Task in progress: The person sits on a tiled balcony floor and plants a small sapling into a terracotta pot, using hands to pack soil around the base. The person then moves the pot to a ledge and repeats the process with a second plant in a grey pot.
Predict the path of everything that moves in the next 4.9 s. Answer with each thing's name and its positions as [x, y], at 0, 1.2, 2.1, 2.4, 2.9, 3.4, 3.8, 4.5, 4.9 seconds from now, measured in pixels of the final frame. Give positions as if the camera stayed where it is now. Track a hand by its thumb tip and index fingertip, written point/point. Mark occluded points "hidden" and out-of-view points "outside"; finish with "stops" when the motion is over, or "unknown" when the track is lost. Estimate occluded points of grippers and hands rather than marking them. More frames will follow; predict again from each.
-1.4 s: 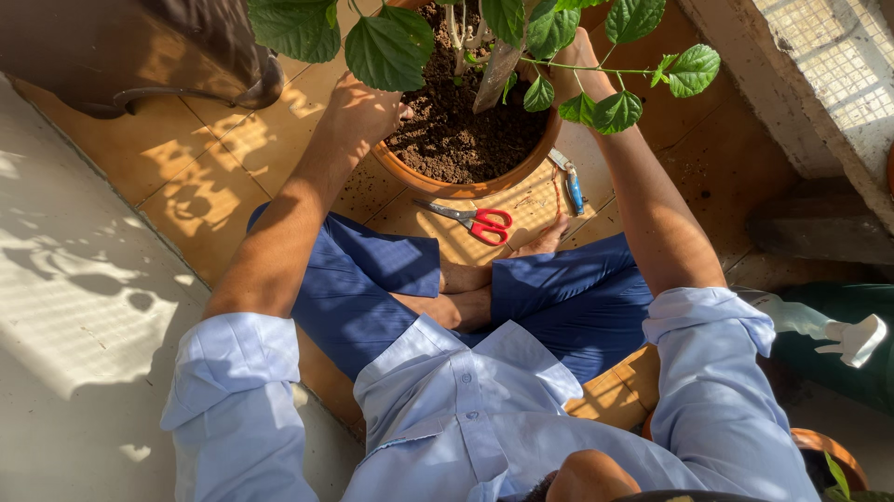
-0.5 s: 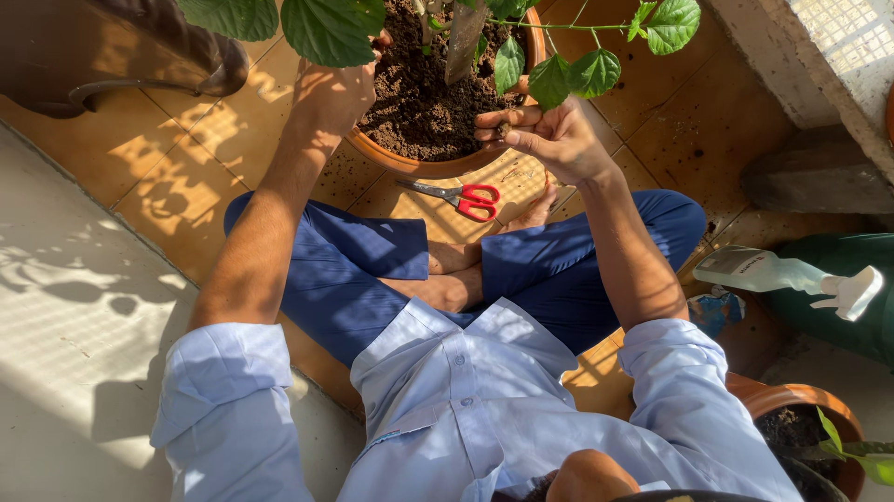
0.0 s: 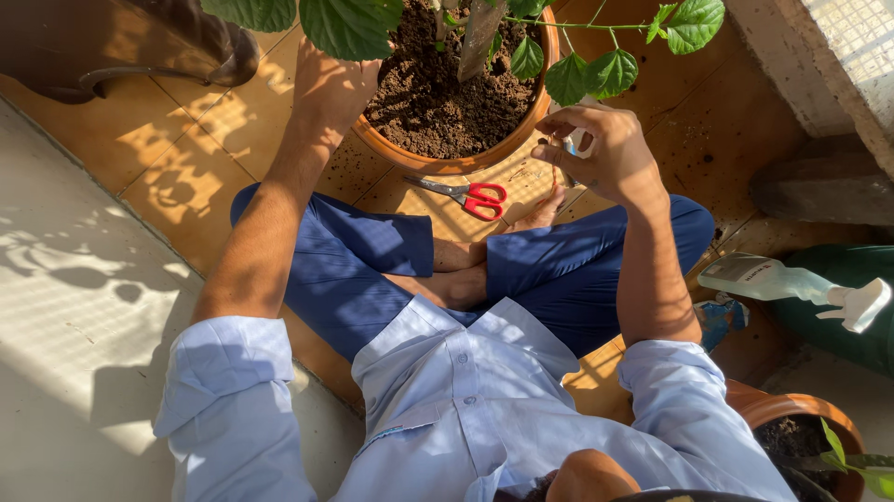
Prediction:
left hand: [374, 58]/[376, 61] [385, 71]/[362, 67] [428, 112]/[424, 94] [293, 117]/[292, 101] [322, 107]/[312, 80] [327, 111]/[317, 86] [329, 117]/[318, 89] [378, 136]/[375, 130] [378, 114]/[382, 114]
right hand: [535, 154]/[546, 121] [531, 65]/[531, 43] [483, 100]/[471, 104] [443, 131]/[442, 107] [338, 88]/[333, 39] [380, 85]/[372, 49] [350, 88]/[358, 64] [402, 100]/[408, 94] [436, 127]/[446, 110]

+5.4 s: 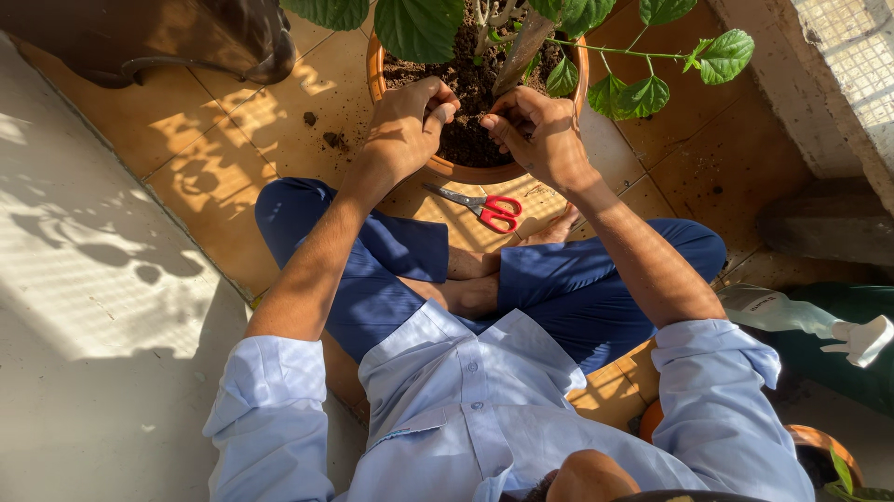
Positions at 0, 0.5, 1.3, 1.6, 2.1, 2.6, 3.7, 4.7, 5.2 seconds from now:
left hand: [456, 105]/[452, 106] [444, 99]/[448, 97] [475, 149]/[459, 101] [475, 117]/[447, 87] [438, 57]/[433, 55] [445, 22]/outside [421, 137]/[426, 102] [435, 101]/[416, 72] [453, 57]/[457, 44]
right hand: [485, 123]/[495, 116] [491, 145]/[519, 124] [523, 152]/[524, 122] [515, 136]/[554, 61] [552, 40]/[556, 27] [537, 61]/[531, 32] [550, 159]/[535, 110] [545, 160]/[520, 110] [548, 100]/[537, 78]

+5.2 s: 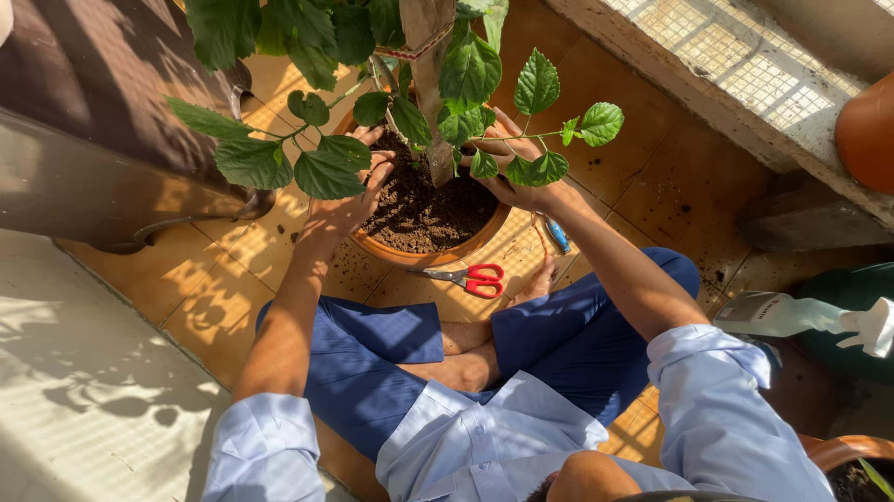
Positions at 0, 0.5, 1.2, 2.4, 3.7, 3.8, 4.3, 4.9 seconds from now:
terracotta pot with staked broad-leaved plant: [425, 181] [410, 185] [397, 169] outside outside outside outside outside
left hand: [387, 167]/[389, 155] [330, 202]/[313, 198] [329, 172]/[313, 163] outside outside outside outside outside
right hand: [476, 176]/[463, 161] [480, 191]/[498, 164] [477, 176]/[466, 184] outside outside outside outside outside

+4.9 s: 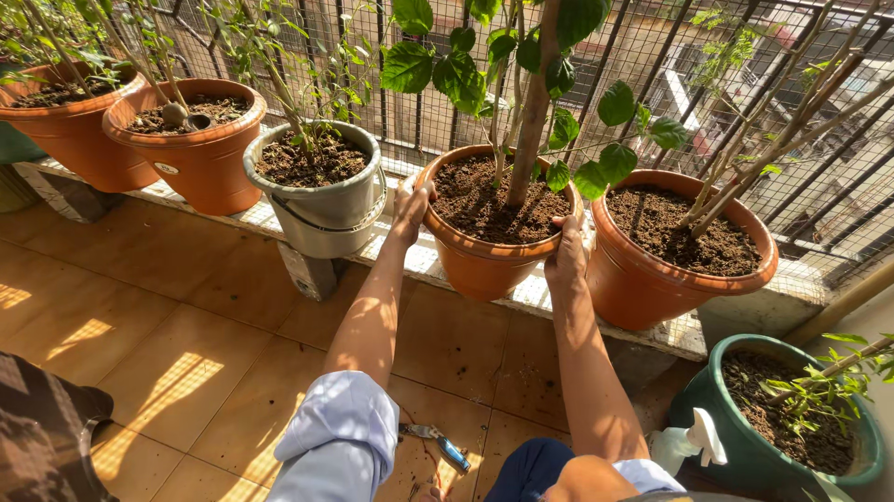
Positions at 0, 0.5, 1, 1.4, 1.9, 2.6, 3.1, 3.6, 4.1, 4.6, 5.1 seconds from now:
terracotta pot with staked broad-leaved plant: [499, 216] [500, 195] [500, 191] [494, 186] [503, 185] [504, 179] [507, 191] [482, 203] [486, 207] [486, 211] [494, 212]
left hand: [430, 185]/[427, 189] [430, 170]/[434, 172] [432, 172]/[439, 180] [427, 170]/[430, 173] [437, 171]/[424, 178] [471, 191]/[421, 189] [451, 196]/[411, 184] [437, 208]/[391, 205] [448, 217]/[399, 203] [423, 213]/[397, 186] [430, 211]/[403, 180]
right hand: [571, 217]/[572, 197] [580, 199]/[574, 204] [577, 184]/[573, 182] [587, 181]/[573, 177] [465, 250]/[554, 228] [599, 187]/[581, 175] [584, 218]/[564, 216] [595, 196]/[569, 180] [580, 182]/[566, 184] [567, 215]/[567, 186] [563, 225]/[571, 198]

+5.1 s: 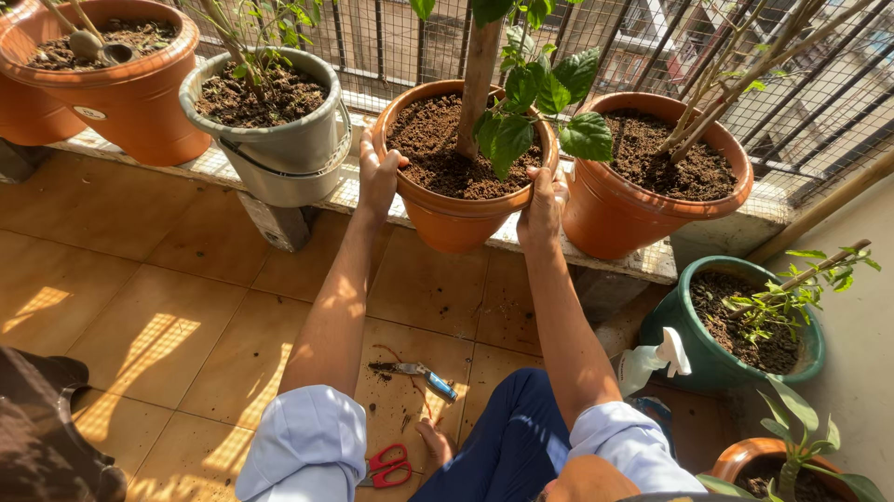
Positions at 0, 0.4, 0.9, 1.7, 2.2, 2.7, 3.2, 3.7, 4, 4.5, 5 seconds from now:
terracotta pot with staked broad-leaved plant: [465, 159] [463, 163] [464, 142] [475, 142] [483, 118] [491, 124] stops
grey bucket pot with small-leaved plant: [270, 120] [270, 120] [270, 120] [270, 120] [270, 120] [270, 120] [270, 120] [270, 120] [270, 120] [188, 54] [168, 152]
left hand: [397, 158]/[366, 126] [393, 159]/[366, 128] [413, 155]/[365, 137] [396, 115]/[376, 90] [427, 121]/[390, 103] [442, 134]/[416, 126] [386, 330]/[373, 336] [315, 358]/[297, 349] [135, 196]/[169, 207] [158, 78]/[157, 66] [165, 221]/[139, 203]
right hand: [537, 170]/[544, 142] [543, 168]/[547, 143] [558, 125]/[537, 112] [428, 207]/[532, 180] [491, 191]/[539, 139] [508, 197]/[537, 162] [489, 261]/[497, 252] [421, 280]/[427, 261] [351, 143]/[357, 164] [278, 54]/[282, 57] [247, 125]/[240, 93]

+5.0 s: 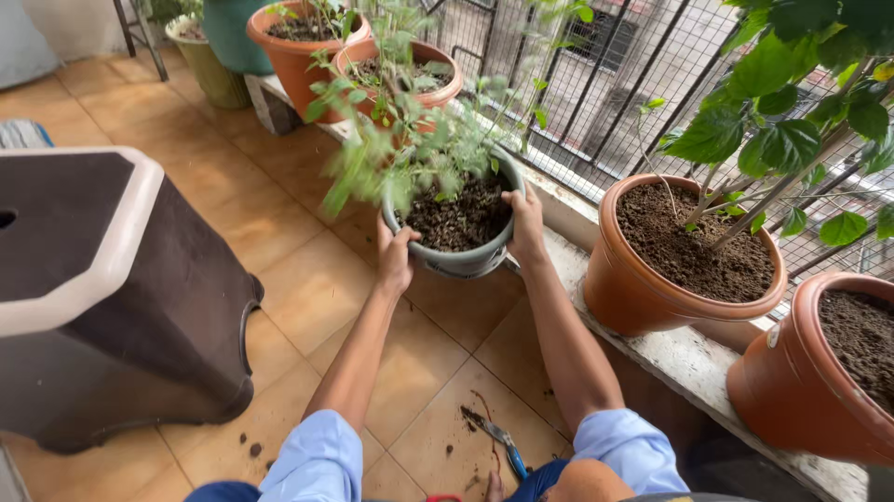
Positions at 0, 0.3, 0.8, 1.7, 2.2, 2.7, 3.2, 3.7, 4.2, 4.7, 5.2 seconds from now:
grey bucket pot with small-leaved plant: [454, 209] [422, 344] [430, 447] [439, 405] stops
small brown stone: hidden hidden hidden hidden hidden outside outside outside outside outside [759, 369]
left hand: [412, 239]/[398, 216] [373, 368]/[353, 331] [375, 484]/[354, 435] [418, 369]/[419, 357] [394, 355]/[387, 340] outside outside outside outside outside outside
right hand: [505, 198]/[510, 170] [484, 336]/[483, 308] [497, 441]/[493, 432] [455, 343]/[452, 319] [522, 392]/[525, 381] outside/[497, 495] [638, 498]/outside outside outside outside [742, 375]/[756, 365]

